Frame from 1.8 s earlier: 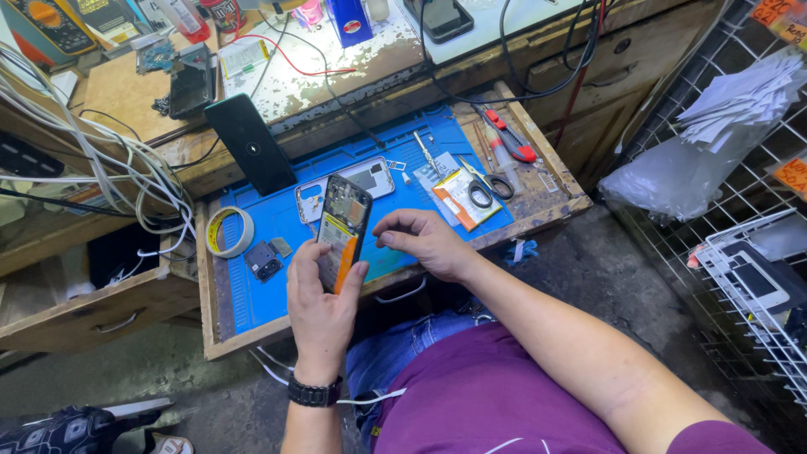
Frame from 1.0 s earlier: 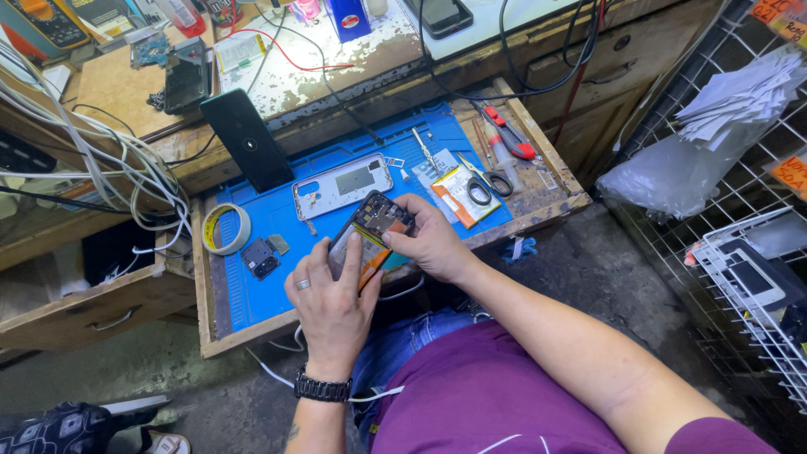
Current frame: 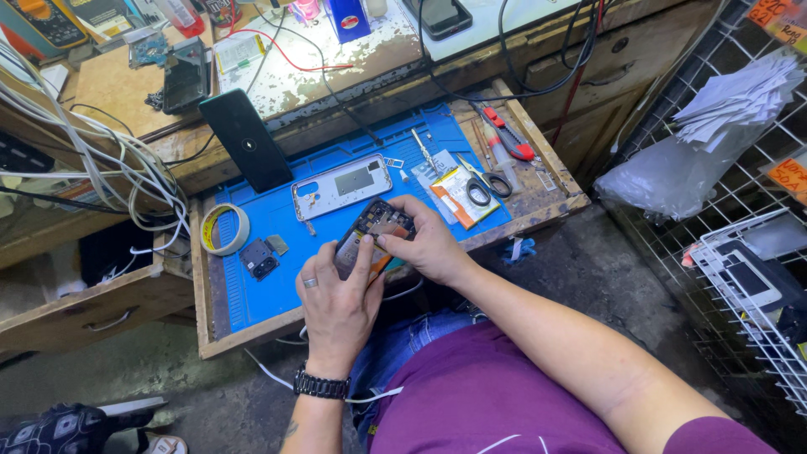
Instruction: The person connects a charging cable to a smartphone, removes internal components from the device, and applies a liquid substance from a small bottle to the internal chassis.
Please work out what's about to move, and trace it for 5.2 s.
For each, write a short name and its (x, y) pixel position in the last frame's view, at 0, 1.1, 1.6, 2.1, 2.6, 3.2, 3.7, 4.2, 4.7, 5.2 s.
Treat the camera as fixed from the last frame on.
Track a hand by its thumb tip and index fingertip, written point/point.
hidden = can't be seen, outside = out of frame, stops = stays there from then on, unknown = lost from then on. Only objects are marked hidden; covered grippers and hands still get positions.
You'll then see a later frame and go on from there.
opened black smartphone: (372, 240) (375, 243) (356, 232) (333, 242) (331, 242) (325, 246) (323, 247) (327, 244) stops
left hand: (379, 279)/(369, 236) (385, 278)/(364, 234) (361, 266)/(351, 238) (295, 244)/(349, 229) (291, 246)/(347, 230) (286, 251)/(341, 232) (284, 253)/(340, 232) (289, 251)/(343, 231) stops
right hand: (381, 240)/(380, 216) (382, 241)/(383, 214) (411, 210)/(395, 202) (394, 221)/(386, 213) (388, 228)/(382, 218) stops

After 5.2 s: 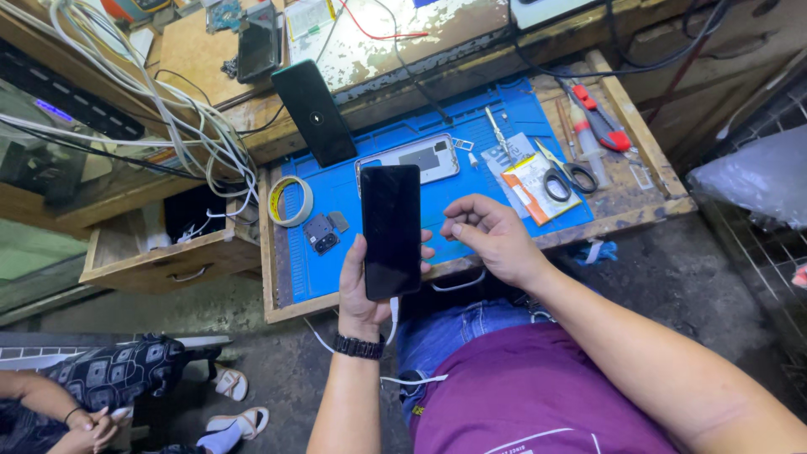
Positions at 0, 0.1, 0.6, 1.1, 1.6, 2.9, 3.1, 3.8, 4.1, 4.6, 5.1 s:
opened black smartphone: (391, 232) (390, 231) (385, 230) (373, 229) (366, 236) (369, 231) (369, 232) (370, 232) (371, 233) (370, 234) (373, 222)
left hand: (355, 235)/(409, 220) (355, 234)/(408, 220) (347, 228)/(405, 220) (336, 228)/(397, 216) (334, 238)/(390, 222) (334, 234)/(390, 218) (334, 234)/(390, 218) (335, 234)/(392, 218) (335, 234)/(392, 220) (335, 236)/(393, 221) (346, 230)/(379, 227)
right hand: (455, 227)/(448, 216) (454, 227)/(446, 215) (438, 224)/(428, 223) (406, 205)/(401, 210) (395, 207)/(394, 210) (401, 210)/(399, 210) (403, 210)/(399, 209) (403, 212)/(400, 211) (403, 212)/(401, 212) (403, 212)/(400, 211) (446, 189)/(438, 181)

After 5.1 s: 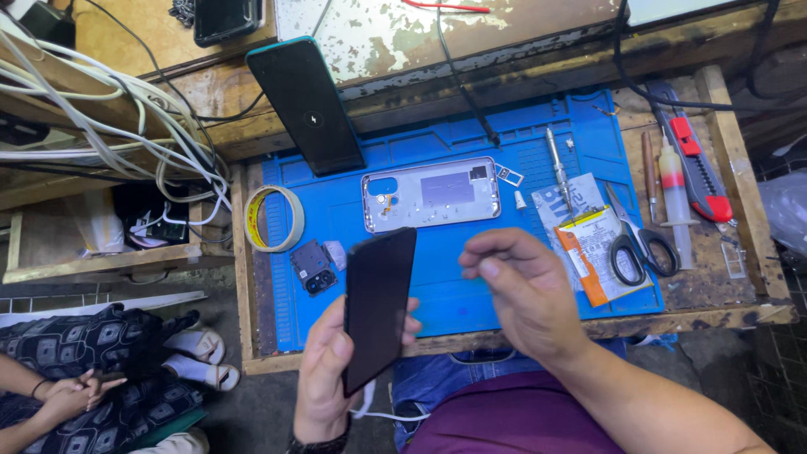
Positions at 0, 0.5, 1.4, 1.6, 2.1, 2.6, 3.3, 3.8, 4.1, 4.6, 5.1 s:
opened black smartphone: (377, 306) (417, 297) (420, 302) (420, 307) (407, 320) (404, 318) (403, 323) (419, 312) (408, 323) stops
left hand: (340, 341)/(383, 298) (431, 334)/(395, 290) (433, 344)/(396, 295) (433, 352)/(393, 299) (398, 400)/(341, 342) (386, 397)/(367, 378) (402, 395)/(358, 350) (403, 345)/(374, 298) (350, 307)/(359, 272) (303, 296)/(272, 263) (317, 309)/(287, 260)
right hand: (486, 266)/(475, 246) (498, 268)/(491, 250) (459, 318)/(443, 290) (462, 314)/(435, 289) (457, 312)/(419, 287) (453, 312)/(414, 290) (467, 314)/(433, 287) (564, 250)/(555, 219) (623, 236)/(624, 208) (546, 258)/(538, 233) (517, 267)/(506, 237)

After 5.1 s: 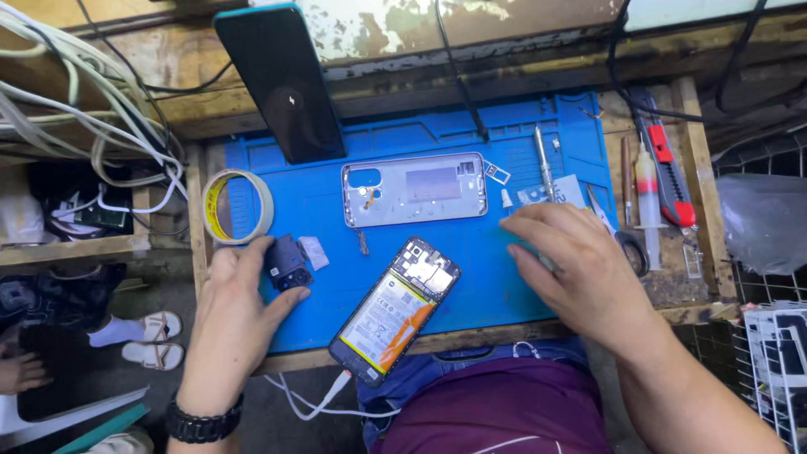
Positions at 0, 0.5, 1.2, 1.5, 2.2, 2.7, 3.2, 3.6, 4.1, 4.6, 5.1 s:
opened black smartphone: (396, 310) (396, 310) (402, 316) (402, 318) (404, 322) (412, 309) (408, 299) (376, 297) (329, 312) (307, 315) (304, 319)
black motherboard cover with camera lens and flap: (288, 264) (354, 280) (433, 277) (428, 284) (425, 283) (497, 253) (493, 254) (495, 256) (485, 258) stops
left hand: (299, 297)/(266, 243) (334, 288)/(351, 247) (404, 316)/(386, 275) (425, 327)/(399, 273) (426, 326)/(394, 272) (427, 350)/(387, 281) (434, 329)/(423, 264) (399, 334)/(384, 268) (288, 295)/(355, 258) (262, 295)/(326, 248) (264, 290)/(348, 266)
right hand: (517, 261)/(510, 231) (485, 282)/(473, 252) (454, 313)/(449, 260) (440, 318)/(446, 268) (440, 315)/(439, 263) (509, 284)/(525, 240) (507, 288)/(523, 248) (511, 289)/(524, 248) (505, 293)/(510, 254) (435, 311)/(420, 297) (362, 298)/(356, 304)

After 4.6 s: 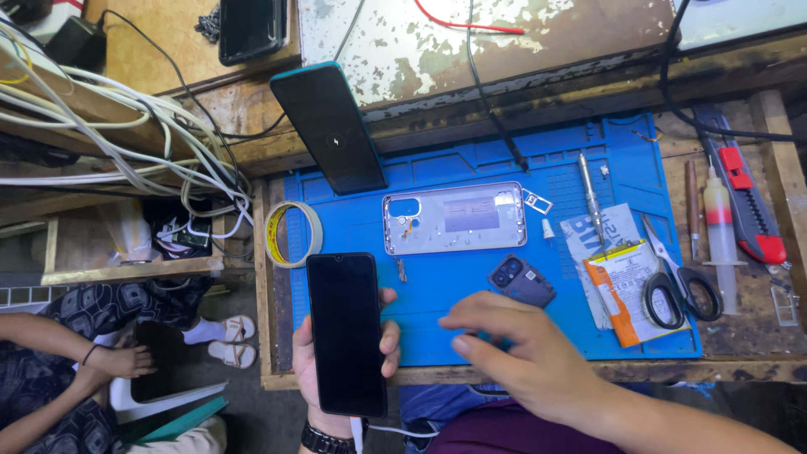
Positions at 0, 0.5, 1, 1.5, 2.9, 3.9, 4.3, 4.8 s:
left hand: (302, 316)/(361, 274) (306, 310)/(383, 290) (307, 315)/(389, 299) (310, 316)/(387, 299) (309, 316)/(387, 299) (310, 318)/(380, 293) (312, 317)/(388, 296) (311, 317)/(391, 300)
right hand: (460, 342)/(448, 327) (390, 324)/(386, 330) (392, 330)/(390, 333) (391, 334)/(392, 338) stops

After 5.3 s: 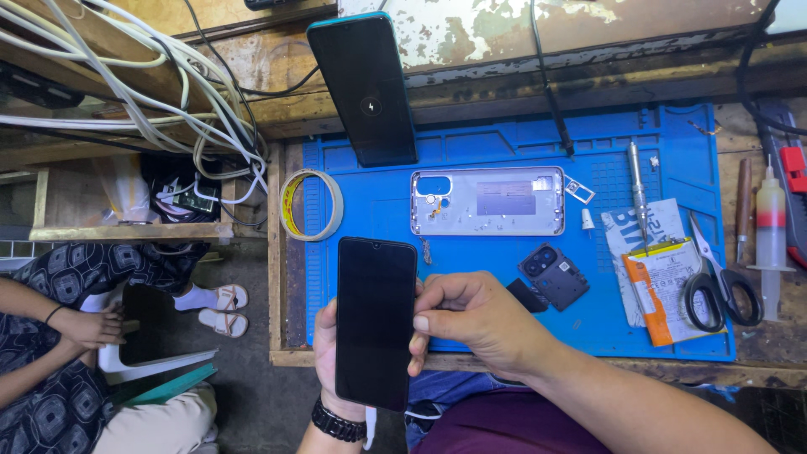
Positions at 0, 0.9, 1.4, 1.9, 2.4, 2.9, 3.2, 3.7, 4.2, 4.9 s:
opened black smartphone: (376, 323) (375, 322) (375, 322) (367, 308) (304, 299) (305, 295) (308, 293) (308, 290) (297, 287) (283, 291)
white charging cable: (417, 415) (417, 415) (417, 415) (417, 415) (394, 405) (407, 425) (413, 426) (421, 428) (423, 429) (403, 444)
left hand: (330, 297)/(415, 284) (329, 296)/(413, 281) (331, 295)/(412, 277) (316, 303)/(383, 263) (266, 321)/(289, 253) (266, 315)/(291, 251) (269, 315)/(293, 251) (264, 305)/(294, 245) (249, 302)/(273, 243) (234, 298)/(269, 248)
right hand: (420, 316)/(422, 321) (420, 315)/(422, 321) (419, 315)/(421, 320) (424, 295)/(415, 300) (392, 380)/(404, 364) (383, 372)/(396, 362) (383, 364)/(394, 355) (384, 359)/(400, 350) (388, 365)/(407, 356) (372, 362)/(357, 353)

